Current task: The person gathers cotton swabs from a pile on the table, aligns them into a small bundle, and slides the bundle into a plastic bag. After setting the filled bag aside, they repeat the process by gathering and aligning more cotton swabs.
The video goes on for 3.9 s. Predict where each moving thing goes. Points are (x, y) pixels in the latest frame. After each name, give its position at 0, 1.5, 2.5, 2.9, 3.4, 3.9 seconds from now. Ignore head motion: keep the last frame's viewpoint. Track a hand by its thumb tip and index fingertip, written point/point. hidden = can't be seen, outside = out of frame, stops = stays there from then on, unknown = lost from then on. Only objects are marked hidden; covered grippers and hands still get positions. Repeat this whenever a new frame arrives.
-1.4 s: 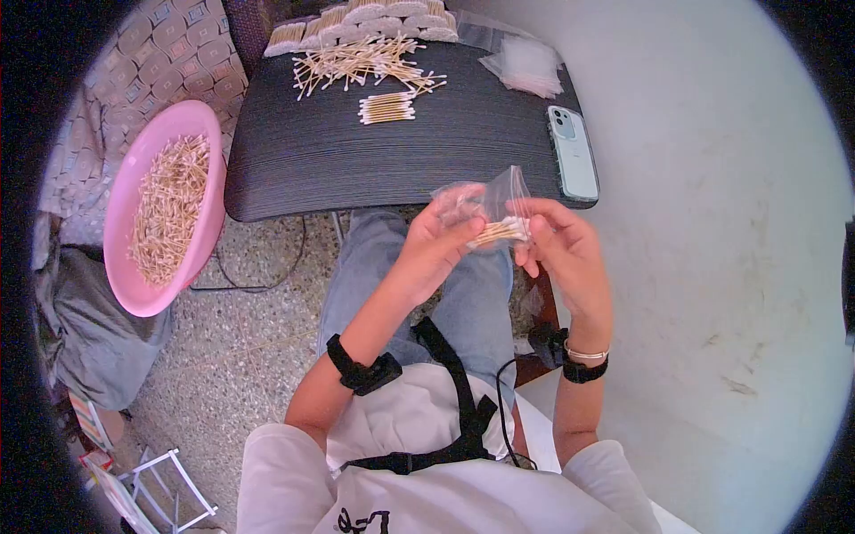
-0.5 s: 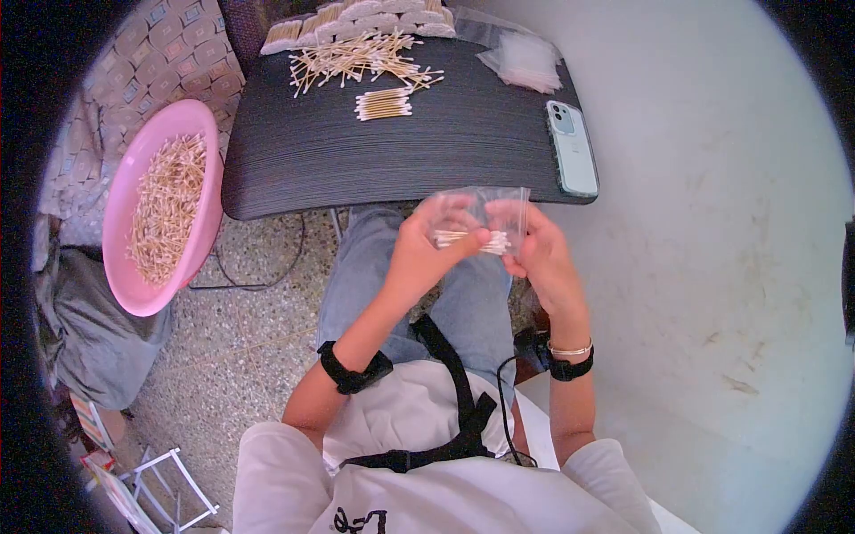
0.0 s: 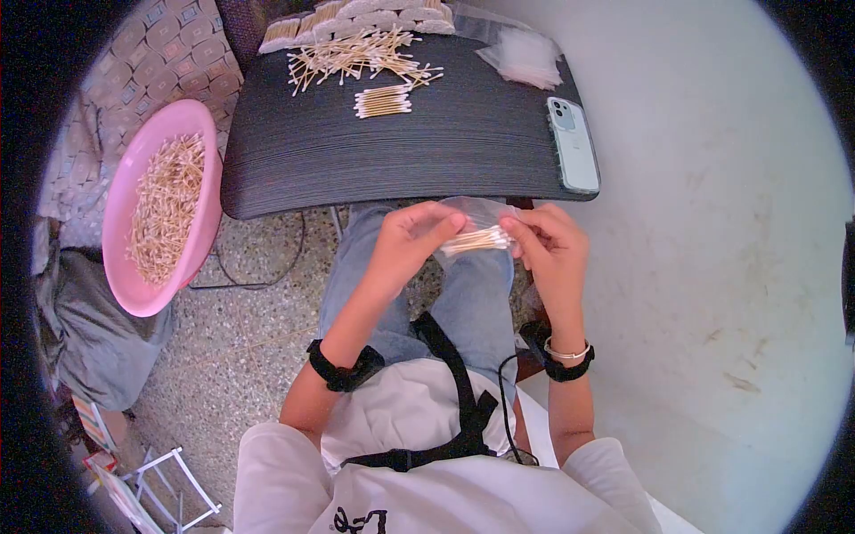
clear zip bag containing cotton swabs: (477, 228) (492, 208) (486, 220) (489, 218) (484, 226) (470, 238)
left hand: (460, 221)/(466, 225) (467, 223)/(466, 216) (469, 222)/(470, 218) (461, 221)/(462, 215) (456, 229)/(459, 218) (461, 248)/(467, 231)
right hand: (504, 224)/(505, 219) (513, 216)/(491, 211) (515, 222)/(480, 220) (503, 230)/(488, 222) (483, 237)/(479, 226) (486, 241)/(484, 218)

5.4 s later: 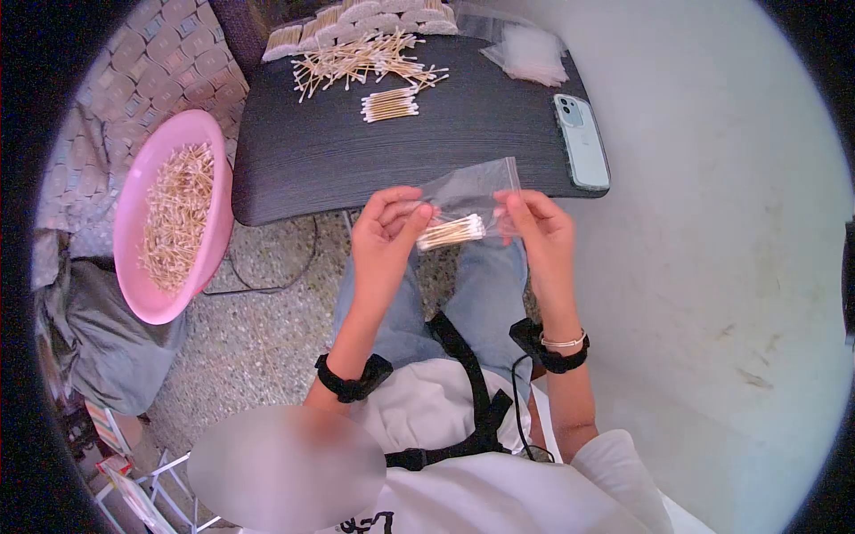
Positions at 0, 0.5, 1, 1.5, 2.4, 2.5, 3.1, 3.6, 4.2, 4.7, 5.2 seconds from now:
clear zip bag containing cotton swabs: (466, 204) (474, 208) (502, 136) (507, 137) stops
small bundle of wooden cotton swabs: (389, 104) (389, 104) (389, 104) (386, 114) (385, 133) (385, 141) (382, 151) (380, 160) (431, 245) (461, 236) (560, 234)
left hand: (424, 210)/(415, 192) (439, 210)/(431, 193) (380, 143)/(371, 107) (398, 144)/(389, 106) (387, 148)/(375, 111) (382, 151)/(376, 117) (365, 162)/(371, 143) (363, 164)/(364, 153) (431, 261)/(446, 230) (450, 232)/(457, 229) (505, 180)/(519, 150)
right hand: (511, 196)/(495, 195) (499, 208)/(498, 194) (525, 134)/(541, 106) (417, 155)/(412, 120) (396, 149)/(389, 115) (401, 150)/(390, 118) (390, 157)/(390, 150) (390, 156)/(392, 148) (435, 258)/(438, 272) (459, 248)/(458, 238) (565, 247)/(560, 255)

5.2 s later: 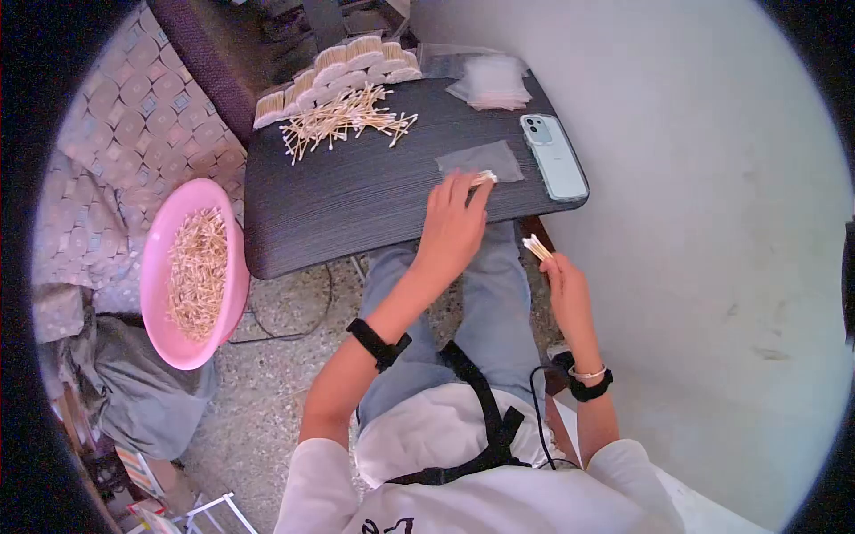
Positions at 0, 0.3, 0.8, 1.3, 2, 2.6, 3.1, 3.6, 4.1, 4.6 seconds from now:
clear zip bag containing cotton swabs: (480, 166) (480, 187) (473, 206) (473, 204) (474, 206) (470, 204) (462, 204) (460, 206) stops
small bundle of wooden cotton swabs: (540, 250) (537, 262) (515, 240) (516, 233) (506, 225) (491, 215) (487, 216) (482, 218) (468, 222) hidden
left hand: (479, 210)/(486, 179) (475, 212)/(474, 187) (482, 235)/(479, 214) (482, 222)/(482, 216) (482, 218)/(481, 211) (480, 221)/(486, 202) (475, 221)/(477, 205) (473, 220)/(477, 203) (475, 230)/(471, 203) (487, 227)/(480, 206)
right hand: (548, 261)/(547, 269) (547, 272)/(547, 282) (522, 250)/(520, 258) (525, 245)/(523, 253) (515, 232)/(515, 243) (494, 221)/(500, 225) (483, 217)/(494, 217) (488, 228)/(497, 219) (483, 223)/(485, 215) (490, 208)/(495, 189)

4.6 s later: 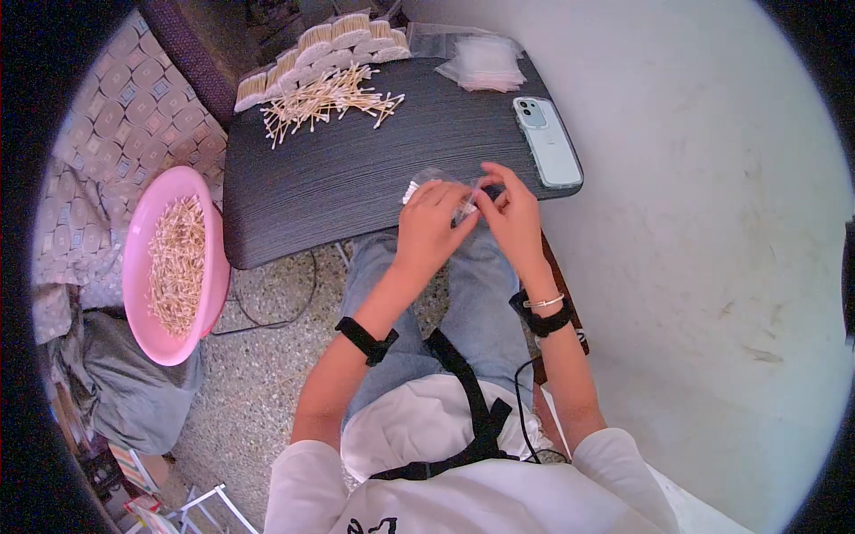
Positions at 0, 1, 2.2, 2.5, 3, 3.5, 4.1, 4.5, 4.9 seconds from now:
clear zip bag containing cotton swabs: (442, 195) (439, 188) (451, 154) (454, 156) (449, 166) stops
left hand: (475, 214)/(468, 191) (454, 203)/(455, 177) (449, 190)/(443, 154) (449, 189)/(447, 155) (436, 187)/(443, 166) (431, 185)/(429, 169) stops
right hand: (479, 194)/(485, 173) (487, 195)/(490, 187) (473, 178)/(483, 169) (486, 177)/(496, 170) (456, 180)/(464, 162) stops

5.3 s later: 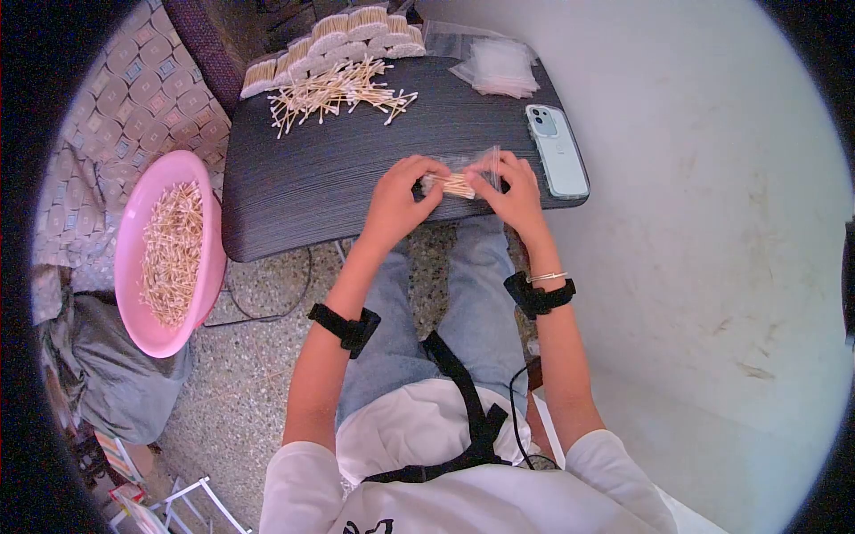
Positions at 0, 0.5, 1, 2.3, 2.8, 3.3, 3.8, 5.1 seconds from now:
left hand: (440, 187)/(442, 174) (441, 191)/(440, 180) (439, 190)/(439, 183) (442, 193)/(443, 180) (440, 194)/(447, 177) (441, 194)/(449, 175) (441, 194)/(451, 174) (430, 178)/(434, 148)
right hand: (465, 182)/(472, 170) (497, 169)/(483, 167) (479, 188)/(473, 172) (499, 194)/(506, 190) (481, 193)/(487, 185) (483, 204)/(489, 200) (480, 204)/(486, 200) (485, 185)/(495, 182)

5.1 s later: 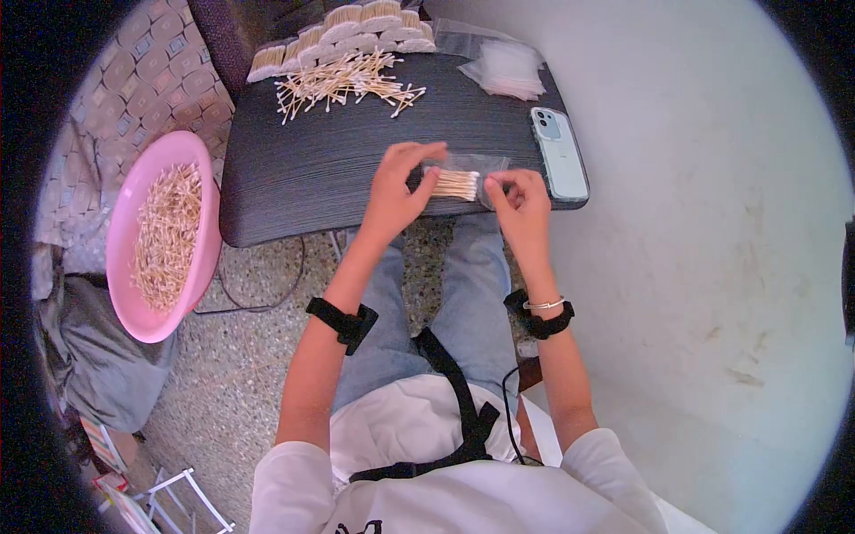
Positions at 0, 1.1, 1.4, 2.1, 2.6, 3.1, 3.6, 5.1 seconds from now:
clear zip bag containing cotton swabs: (466, 179) (466, 177) (456, 179) (433, 173) (447, 162) stops
left hand: (435, 173)/(441, 143) (441, 173)/(438, 175) (433, 165)/(434, 168) (415, 152)/(423, 150) (433, 158)/(427, 142) (415, 147)/(395, 118) (416, 154)/(411, 128) (334, 161)/(332, 141)
right hand: (489, 183)/(498, 181) (472, 176)/(470, 166) (466, 174)/(463, 174) (448, 175)/(434, 165) (500, 164)/(525, 132) unknown

